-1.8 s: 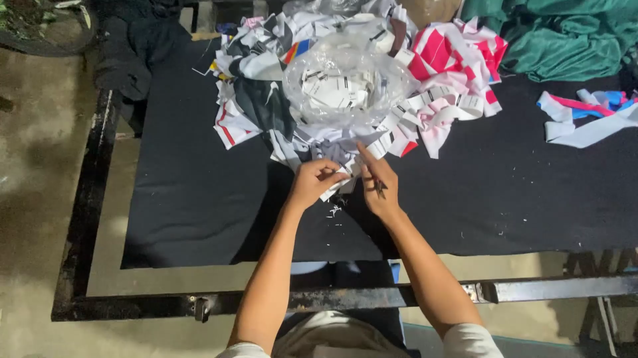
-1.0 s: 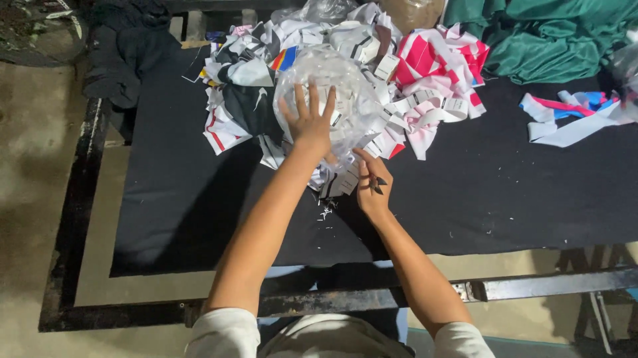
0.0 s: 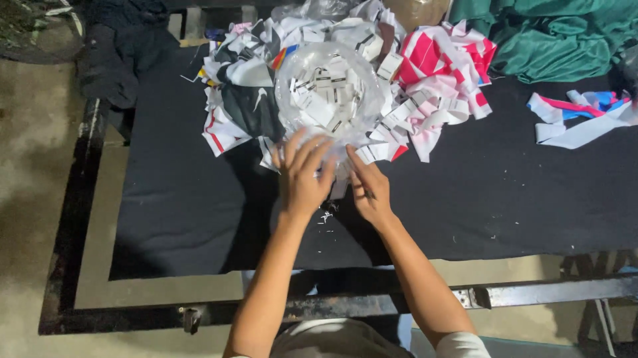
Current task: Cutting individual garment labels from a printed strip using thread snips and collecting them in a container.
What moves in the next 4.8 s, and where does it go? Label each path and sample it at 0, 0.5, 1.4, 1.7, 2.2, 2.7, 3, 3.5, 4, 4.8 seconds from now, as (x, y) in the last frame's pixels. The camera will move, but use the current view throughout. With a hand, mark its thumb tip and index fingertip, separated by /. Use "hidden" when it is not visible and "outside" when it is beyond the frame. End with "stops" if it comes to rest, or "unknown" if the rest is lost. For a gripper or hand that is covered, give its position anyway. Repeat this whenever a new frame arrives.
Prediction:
red and green thread snips: (368, 192) (424, 178) (475, 171) (454, 167) (457, 170) (400, 176) (356, 204) (369, 200) (387, 191) (386, 190)
long white printed label strip: (373, 152) (360, 163) (378, 151) (374, 153) (374, 155) (361, 172) (365, 168) stops
left hand: (337, 155)/(334, 143) (334, 183)/(328, 170) (305, 164)/(305, 154) (302, 159)/(302, 150) (303, 165)/(296, 154) (292, 160)/(288, 149) (299, 163)/(297, 154) (320, 175)/(319, 155) (316, 172)/(310, 151) (334, 191)/(332, 164)
right hand: (357, 177)/(351, 154) (388, 164)/(388, 142) (451, 147)/(466, 127) (432, 148)/(439, 130) (443, 151)/(447, 135) (397, 173)/(389, 153) (331, 202)/(321, 172) (343, 195)/(330, 170) (360, 181)/(344, 160) (360, 183)/(344, 163)

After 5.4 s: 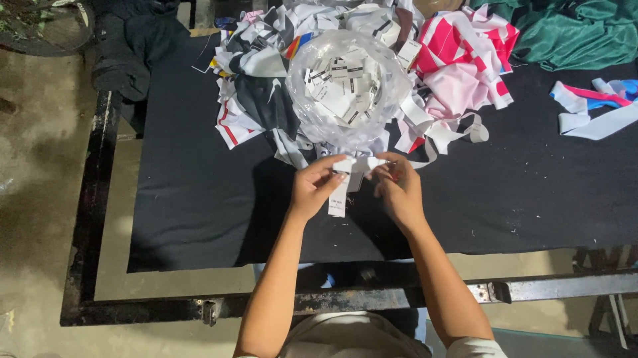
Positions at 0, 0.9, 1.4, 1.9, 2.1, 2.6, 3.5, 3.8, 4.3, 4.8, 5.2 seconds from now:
red and green thread snips: (393, 174) (379, 165) (376, 167) (371, 173) (369, 174) stops
long white printed label strip: (375, 163) (356, 164) (360, 162) (369, 163) (372, 164) stops
left hand: (347, 175)/(348, 155) (336, 167)/(329, 146) (341, 172)/(336, 149) (346, 177)/(344, 153) (350, 181)/(351, 158) (350, 184)/(352, 159) stops
right hand: (377, 171)/(377, 159) (389, 161)/(371, 177) (378, 163)/(376, 185) (375, 167)/(378, 188) (372, 169)/(377, 191) (369, 169)/(375, 195) stops

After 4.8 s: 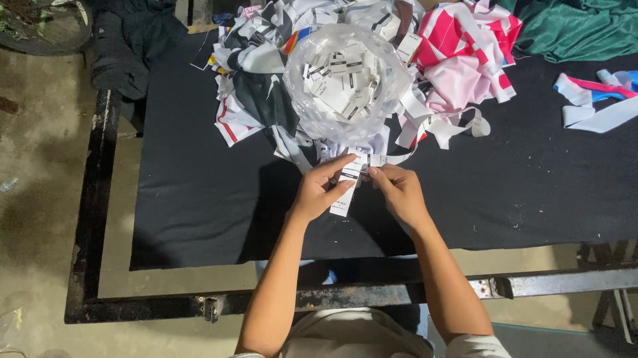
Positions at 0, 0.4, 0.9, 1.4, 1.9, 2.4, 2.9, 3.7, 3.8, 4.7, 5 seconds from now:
red and green thread snips: (367, 174) (366, 174) (366, 174) (366, 174) (367, 172) (371, 168) (383, 174) (381, 176) (382, 176) (385, 169) (369, 169)
long white printed label strip: (376, 160) (376, 159) (377, 160) (377, 160) (378, 160) (384, 159) (396, 160) (391, 150) stops
small white cut labels: hidden hidden hidden hidden hidden (344, 163) (354, 170) (352, 176) (352, 177) (341, 179) (341, 178)
left hand: (353, 184)/(355, 157) (352, 183)/(354, 158) (353, 184)/(356, 158) (354, 184)/(356, 159) (353, 182)/(350, 154) (351, 175)/(339, 147) (360, 181)/(355, 155) (359, 178)/(349, 185) (358, 179)/(345, 182) (351, 172)/(351, 168) (352, 172)/(352, 170)
right hand: (369, 167)/(373, 192) (368, 167)/(375, 194) (366, 167)/(371, 192) (367, 169)/(372, 191) (367, 163)/(372, 189) (380, 160)/(376, 183) (358, 175)/(368, 187) (360, 176)/(367, 186) (362, 175)/(368, 186) (387, 163)/(380, 170) (374, 169)/(370, 171)

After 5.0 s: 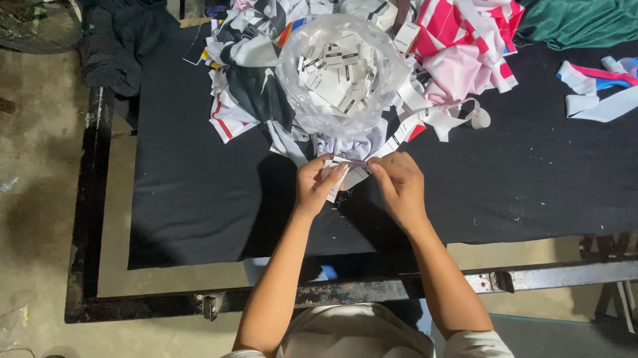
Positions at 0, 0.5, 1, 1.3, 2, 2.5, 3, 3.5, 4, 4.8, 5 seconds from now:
red and green thread snips: (365, 164) (363, 164) (361, 165) (364, 167) (360, 166) (369, 164) (363, 165) (360, 165) (369, 168) (421, 182) (421, 182)
right hand: (370, 164)/(366, 166) (369, 165)/(366, 164) (367, 165)/(365, 165) (368, 163)/(364, 169) (368, 165)/(366, 164) (374, 162)/(367, 164) (370, 164)/(366, 165) (369, 165)/(365, 165) (370, 161)/(365, 167) (350, 182)/(352, 168) (341, 182)/(341, 181)

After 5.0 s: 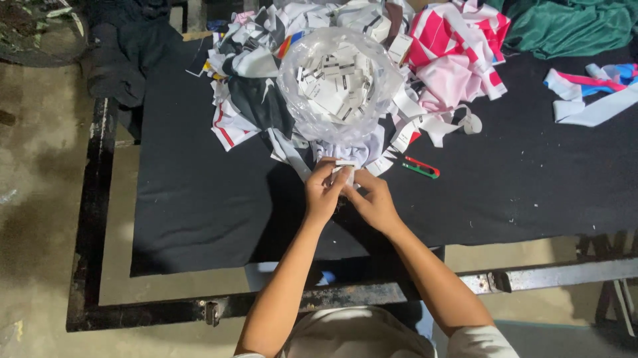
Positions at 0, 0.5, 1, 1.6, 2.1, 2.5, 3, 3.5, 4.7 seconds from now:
long white printed label strip: (393, 152) (393, 152) (393, 152) (378, 172) (368, 174) (369, 177) (368, 171) (391, 155) (368, 134)
small white cut labels: (344, 174) (346, 172) (344, 167) (364, 166) (340, 86) hidden hidden hidden hidden
left hand: (351, 168)/(350, 167) (328, 157)/(329, 154) (351, 166)/(339, 145) (358, 174)/(355, 171) (352, 176)/(351, 184) (336, 172)/(344, 177) (274, 146)/(270, 150) (341, 162)/(322, 138) (361, 176)/(355, 158)
right hand: (342, 186)/(341, 185) (353, 174)/(355, 187) (352, 177)/(349, 166) (380, 147)/(377, 143) (346, 92)/(346, 85) (386, 94)/(387, 89) (415, 133)/(430, 127) (397, 130)/(397, 136) (349, 169)/(355, 173)

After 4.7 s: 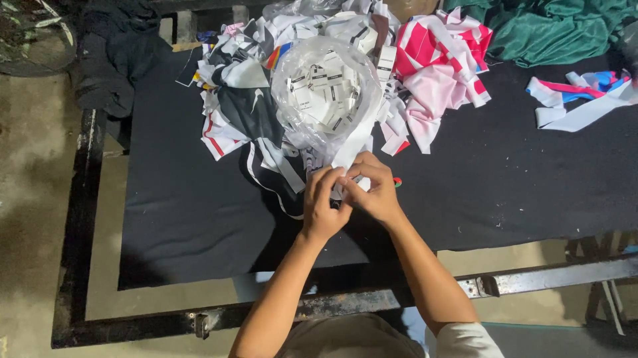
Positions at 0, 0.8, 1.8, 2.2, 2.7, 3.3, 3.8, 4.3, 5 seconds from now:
long white printed label strip: (354, 145) (358, 154) (385, 154) (338, 185) (335, 166) (387, 143) (385, 152) (364, 173) (339, 157)
left hand: (349, 185)/(343, 167) (344, 183)/(346, 174) (334, 180)/(326, 169) (309, 169)/(306, 162) (334, 179)/(320, 151) (263, 160)/(255, 150) (194, 170)/(190, 164) (289, 163)/(283, 154) (312, 176)/(299, 148)
right hand: (338, 179)/(343, 182) (347, 163)/(361, 168) (447, 137)/(456, 140) (356, 171)/(352, 172) (352, 176)/(343, 154) (493, 138)/(510, 117) (521, 146)/(555, 132) (388, 160)/(410, 123) (358, 171)/(362, 136)

